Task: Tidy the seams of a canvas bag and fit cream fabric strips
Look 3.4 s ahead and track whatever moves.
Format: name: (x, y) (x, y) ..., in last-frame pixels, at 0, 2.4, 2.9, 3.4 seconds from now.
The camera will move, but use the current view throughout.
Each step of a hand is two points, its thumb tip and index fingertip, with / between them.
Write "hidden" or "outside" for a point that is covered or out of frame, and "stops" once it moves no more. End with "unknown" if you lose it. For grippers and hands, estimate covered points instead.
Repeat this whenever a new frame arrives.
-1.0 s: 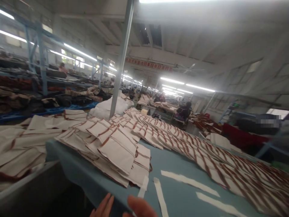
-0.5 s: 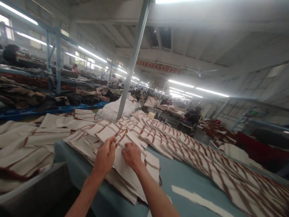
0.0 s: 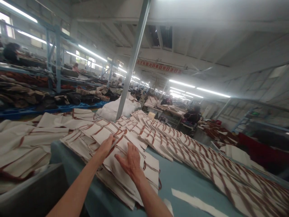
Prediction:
canvas bag with brown trim: (120, 162) outside outside outside
right hand: (118, 157)/(126, 146) outside unknown

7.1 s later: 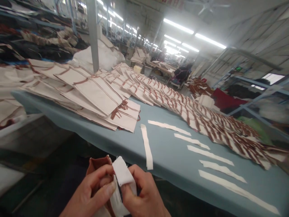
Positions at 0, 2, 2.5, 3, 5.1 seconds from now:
cream fabric strip: (123, 172) (114, 194) (111, 199) (111, 200) (128, 182)
right hand: (122, 185)/(121, 185) (120, 198)/(115, 202) (117, 197)/(114, 205) (108, 198)/(114, 202) (135, 129)/(138, 135)

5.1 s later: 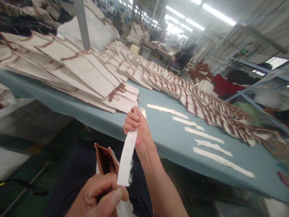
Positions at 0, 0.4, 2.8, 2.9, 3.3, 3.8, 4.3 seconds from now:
canvas bag with brown trim: hidden (109, 176) hidden (102, 179) (99, 186) (101, 190) (102, 191)
cream fabric strip: (128, 156) (128, 153) (116, 158) (115, 162) (112, 171) (114, 174) (114, 174)
right hand: (133, 108)/(136, 112) (134, 106)/(138, 111) (108, 151)/(123, 162) (109, 159)/(121, 169) (109, 170)/(120, 178) (109, 176)/(121, 180) (114, 176)/(124, 179)

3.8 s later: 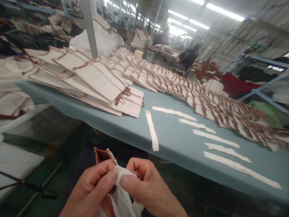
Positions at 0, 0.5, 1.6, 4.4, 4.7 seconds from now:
canvas bag with brown trim: (111, 193) (112, 194) (111, 194) (111, 185) (110, 186)
cream fabric strip: (123, 177) (122, 177) (122, 178) (117, 168) (119, 165)
left hand: (122, 170)/(116, 188) (111, 162)/(109, 185) (119, 166)/(112, 185) (114, 164)/(112, 178) (110, 163)/(111, 169)
right hand: (119, 179)/(130, 183) (124, 179)/(133, 183) (122, 171)/(127, 179) (130, 178)/(131, 162) (121, 165)/(121, 156)

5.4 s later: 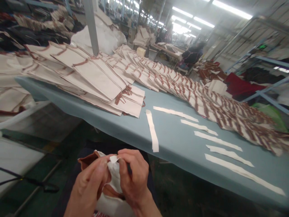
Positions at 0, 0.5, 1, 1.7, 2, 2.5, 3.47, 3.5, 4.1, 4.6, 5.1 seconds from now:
canvas bag with brown trim: (106, 187) (100, 188) (102, 185) (106, 196) (105, 184) (105, 177) (102, 176) (102, 176) (97, 180) (94, 184) (96, 186)
cream fabric strip: (115, 166) (116, 183) (118, 179) (117, 182) (118, 177) (117, 168) (111, 168) (111, 167) (106, 178) (106, 186) (108, 189)
left hand: (106, 159)/(109, 172) (93, 174)/(90, 202) unknown
right hand: (124, 158)/(118, 159) (122, 180)/(117, 187) (125, 172)/(120, 180) (121, 173)/(121, 185) (126, 173)/(124, 183) (124, 162)/(121, 170) (117, 166)/(115, 174) (116, 168)/(115, 176) (109, 174)/(109, 178) (106, 169)/(106, 177) (109, 168)/(109, 175)

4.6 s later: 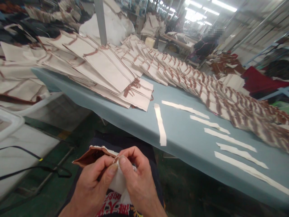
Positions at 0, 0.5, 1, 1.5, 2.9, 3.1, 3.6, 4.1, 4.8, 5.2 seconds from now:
canvas bag with brown trim: (108, 169) (110, 171) (111, 171) (107, 169) (105, 169) (104, 174) (105, 169) (105, 175) (101, 161) (96, 159)
cream fabric strip: (119, 172) (122, 174) (125, 174) (116, 180) (115, 180) (116, 191) (117, 183) (120, 188) (110, 171) (105, 170)
left hand: (118, 162)/(117, 176) (113, 161)/(118, 169) (112, 162)/(114, 171) (115, 165)/(114, 177) (109, 171)/(116, 179) (109, 173)/(114, 184) (111, 163)/(113, 174) (100, 158)/(105, 170) (96, 135)/(97, 157) (96, 146)/(102, 153)
right hand: (120, 156)/(119, 163) (123, 155)/(122, 163) (129, 153)/(123, 164) (116, 164)/(117, 170) (114, 168)/(118, 168) (114, 169)/(116, 168) (120, 163)/(120, 158) (127, 156)/(121, 140) (78, 181)/(129, 160) (91, 162)/(121, 158)

